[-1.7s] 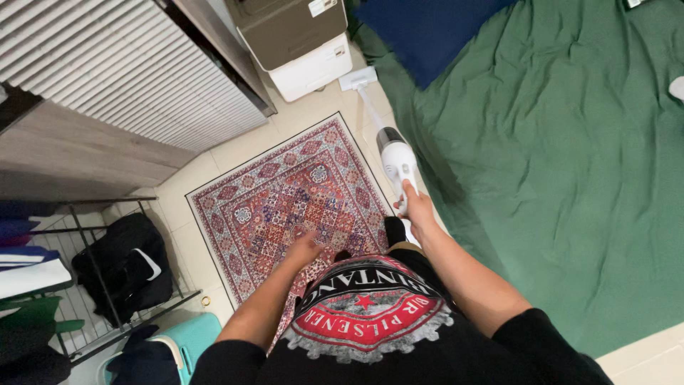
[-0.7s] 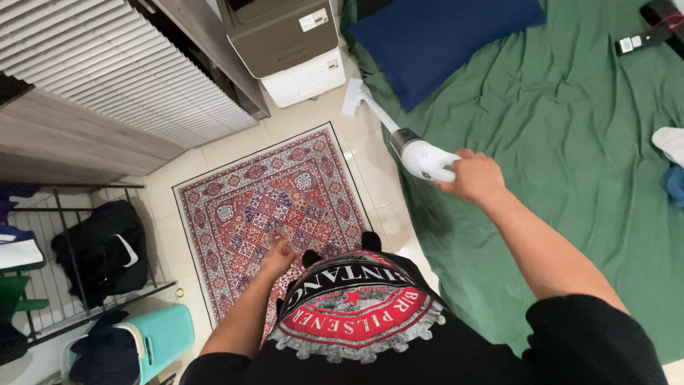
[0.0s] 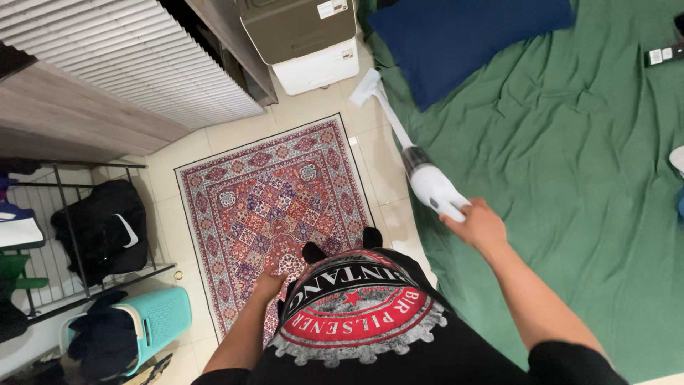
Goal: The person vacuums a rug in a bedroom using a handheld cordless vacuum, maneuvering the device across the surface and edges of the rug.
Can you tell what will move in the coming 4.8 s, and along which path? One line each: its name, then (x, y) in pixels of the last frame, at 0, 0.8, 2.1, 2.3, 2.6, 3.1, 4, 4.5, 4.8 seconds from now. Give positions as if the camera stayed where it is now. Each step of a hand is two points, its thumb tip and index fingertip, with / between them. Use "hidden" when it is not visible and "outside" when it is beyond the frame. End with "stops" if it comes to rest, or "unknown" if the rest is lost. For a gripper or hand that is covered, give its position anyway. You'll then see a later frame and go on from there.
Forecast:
white cordless stick vacuum: (417, 163) (414, 167) (390, 126) (383, 121) (377, 123) (386, 153) (366, 123) (350, 113) (341, 114)
white slatted wardrobe door: (150, 66) (150, 66) (150, 66) (150, 66) (150, 66) (100, 14) (107, 45) stops
left hand: (292, 270)/(279, 262) (307, 269)/(293, 258) (324, 244)/(313, 239) (301, 207)/(290, 201) (258, 99)/(249, 85) (208, 53)/(204, 45) (179, 92)/(167, 77) (185, 100)/(167, 85) (186, 99)/(169, 87)
right hand: (443, 217)/(460, 211) (443, 216)/(437, 230) (437, 150)/(428, 165) (433, 149)/(429, 168) (430, 157)/(427, 175) (432, 195)/(429, 212) (423, 152)/(428, 169) (401, 142)/(408, 150) (394, 141)/(400, 145)

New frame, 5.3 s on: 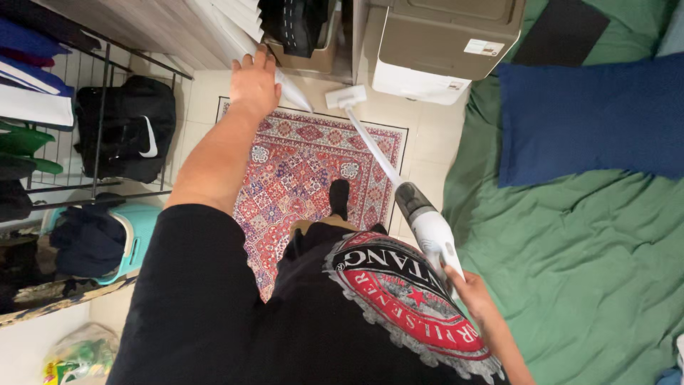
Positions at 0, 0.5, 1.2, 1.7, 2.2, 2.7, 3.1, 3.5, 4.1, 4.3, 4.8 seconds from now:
white cordless stick vacuum: (411, 200) (417, 208) (426, 188) (445, 137) (378, 105) (410, 135) (472, 200) (447, 163) (372, 106) (391, 121) (458, 233)
white slatted wardrobe door: (240, 37) (235, 27) (205, 46) (213, 58) (227, 54) (220, 38) (214, 26) (210, 19) (209, 28) (208, 20) (220, 6)
left hand: (277, 87)/(268, 56) (277, 86)/(267, 64) (237, 94)/(225, 80) (222, 98)/(207, 78) (226, 100)/(213, 82) (234, 96)/(223, 79) (239, 92)/(225, 72) (240, 93)/(227, 74) (238, 93)/(223, 70) (243, 83)/(227, 59) (260, 71)/(248, 44)
right hand: (448, 269)/(443, 282) (452, 280)/(461, 271) (478, 250)/(478, 235) (526, 177)/(521, 161) (439, 136)/(440, 119) (475, 173)/(479, 161) (539, 261)/(546, 249) (521, 214)/(521, 196) (437, 134)/(444, 119) (457, 155)/(465, 143) (514, 309)/(524, 291)

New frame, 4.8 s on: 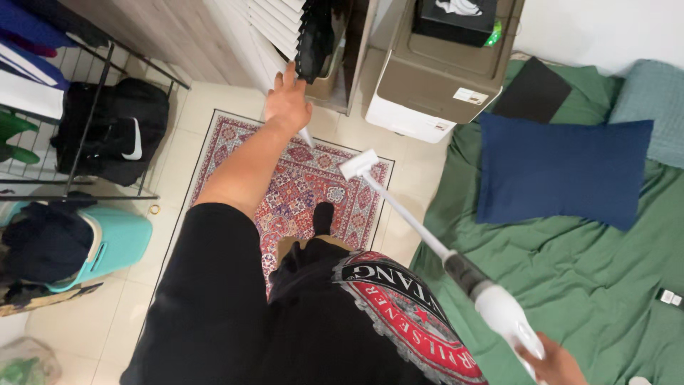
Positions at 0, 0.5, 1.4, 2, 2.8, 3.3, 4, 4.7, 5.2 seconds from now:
white cordless stick vacuum: (463, 272) (437, 255) (368, 196) (357, 207) (252, 109) (319, 165) (364, 178) (282, 136) (376, 150)
white slatted wardrobe door: (269, 43) (281, 49) outside stops
left hand: (308, 107)/(301, 82) (305, 130)/(306, 91) (250, 265)/(237, 258) (206, 252)/(197, 247) (172, 262)/(158, 266) (246, 236)/(236, 236) (250, 242)/(237, 241) (268, 283)/(255, 289) (238, 233)/(224, 233)
right hand: (515, 346)/(521, 329) (489, 326)/(492, 310) (412, 245)/(420, 240) (410, 256)/(416, 249) (298, 142)/(308, 137) (365, 203)/(368, 196) (422, 205)/(425, 199) (322, 164)/(332, 163) (414, 162)/(416, 155)

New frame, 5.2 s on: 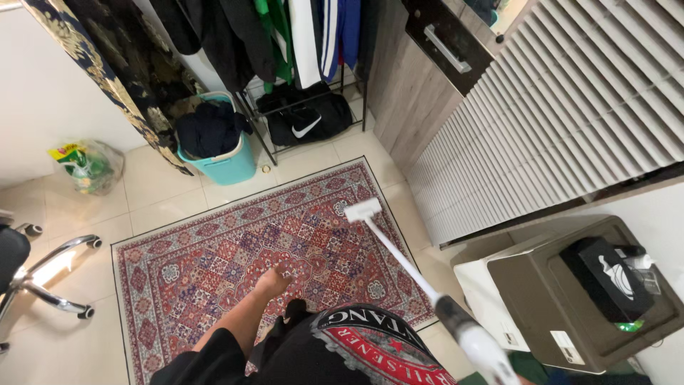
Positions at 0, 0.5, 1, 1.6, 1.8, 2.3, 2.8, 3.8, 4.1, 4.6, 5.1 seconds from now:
white cordless stick vacuum: (453, 315) (383, 243) (321, 194) (335, 314) (345, 360) (293, 251) (298, 252) outside (203, 373) (194, 311) outside
left hand: (295, 275)/(286, 264) (217, 274)/(211, 265) (190, 298)/(183, 298) (192, 290)/(189, 285) (193, 288)/(191, 279) (186, 285)/(183, 276) (180, 275)/(177, 261) (198, 295)/(207, 281) (165, 255)/(174, 244) (29, 220)/(37, 214) (141, 222)/(156, 213)
right hand: (481, 360)/(486, 355) (407, 299)/(413, 301) (327, 234)/(332, 243) outside outside (301, 298)/(299, 309) (298, 301)/(304, 316) outside outside (148, 354)/(141, 378) outside

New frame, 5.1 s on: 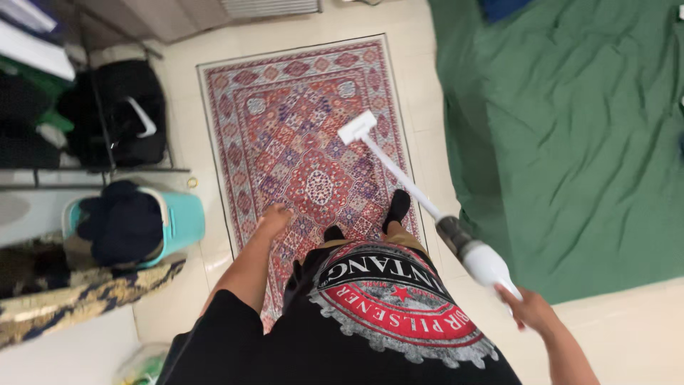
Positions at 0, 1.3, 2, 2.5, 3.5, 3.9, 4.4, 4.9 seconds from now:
white cordless stick vacuum: (453, 234) (417, 137) (501, 268) (461, 149) (325, 133) (299, 139) (263, 249) (306, 248)
left hand: (296, 208)/(285, 203) (280, 274)/(270, 271) (309, 233)/(297, 229) (303, 275)/(290, 275) (345, 167)/(336, 171) (326, 174)/(327, 176) (264, 306)/(244, 299) (330, 296)/(303, 289)
right hand: (497, 285)/(507, 304) (440, 168)/(436, 190) (554, 312)/(558, 339) (516, 165)/(536, 181) (352, 163)/(351, 178) (337, 189)/(328, 187) (344, 236)/(341, 240) (351, 279)/(343, 276)

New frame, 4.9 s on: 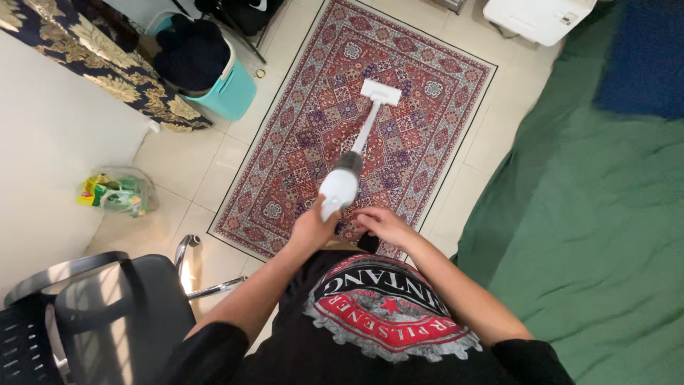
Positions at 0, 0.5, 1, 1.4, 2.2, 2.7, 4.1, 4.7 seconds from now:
white cordless stick vacuum: (348, 165) (335, 144) (170, 283) (186, 349) (242, 189) (149, 260) (213, 92) (89, 200)
left hand: (338, 214)/(319, 195) (320, 180)/(312, 157) (136, 340)/(129, 314) outside (231, 230)/(219, 221) (113, 318)/(106, 298) (195, 124)/(188, 119) (39, 238)/(43, 233)
right hand: (362, 216)/(355, 212) (386, 240)/(377, 238) (281, 255)/(280, 254) (262, 270)/(264, 269) (360, 225)/(358, 226) (288, 217)/(295, 221) (332, 158)/(337, 162) (236, 189)/(244, 190)

